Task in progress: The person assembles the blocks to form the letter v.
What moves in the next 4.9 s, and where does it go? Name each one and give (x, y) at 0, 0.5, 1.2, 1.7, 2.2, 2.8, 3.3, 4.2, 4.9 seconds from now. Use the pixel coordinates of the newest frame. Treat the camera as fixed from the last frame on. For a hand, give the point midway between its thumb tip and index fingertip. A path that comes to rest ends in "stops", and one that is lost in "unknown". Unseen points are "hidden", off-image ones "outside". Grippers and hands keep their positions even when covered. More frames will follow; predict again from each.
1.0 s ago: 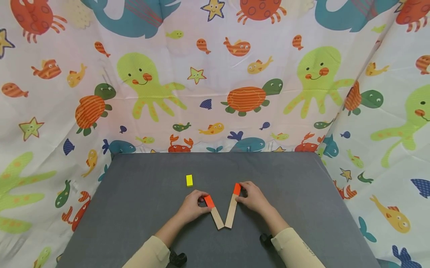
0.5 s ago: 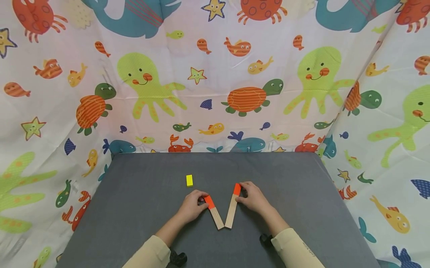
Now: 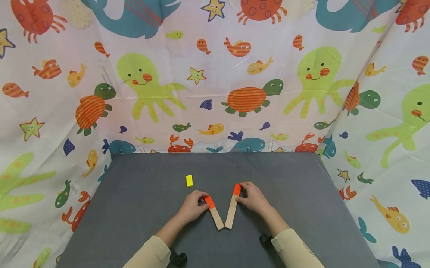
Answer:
yellow block: (189, 180) (189, 180) (189, 180) (189, 180) (190, 181) (190, 182) (195, 184) (201, 187) (203, 190)
left hand: (211, 200) (208, 197) (198, 186) (191, 178) (193, 178) (192, 182) (197, 184) (203, 187) (205, 190)

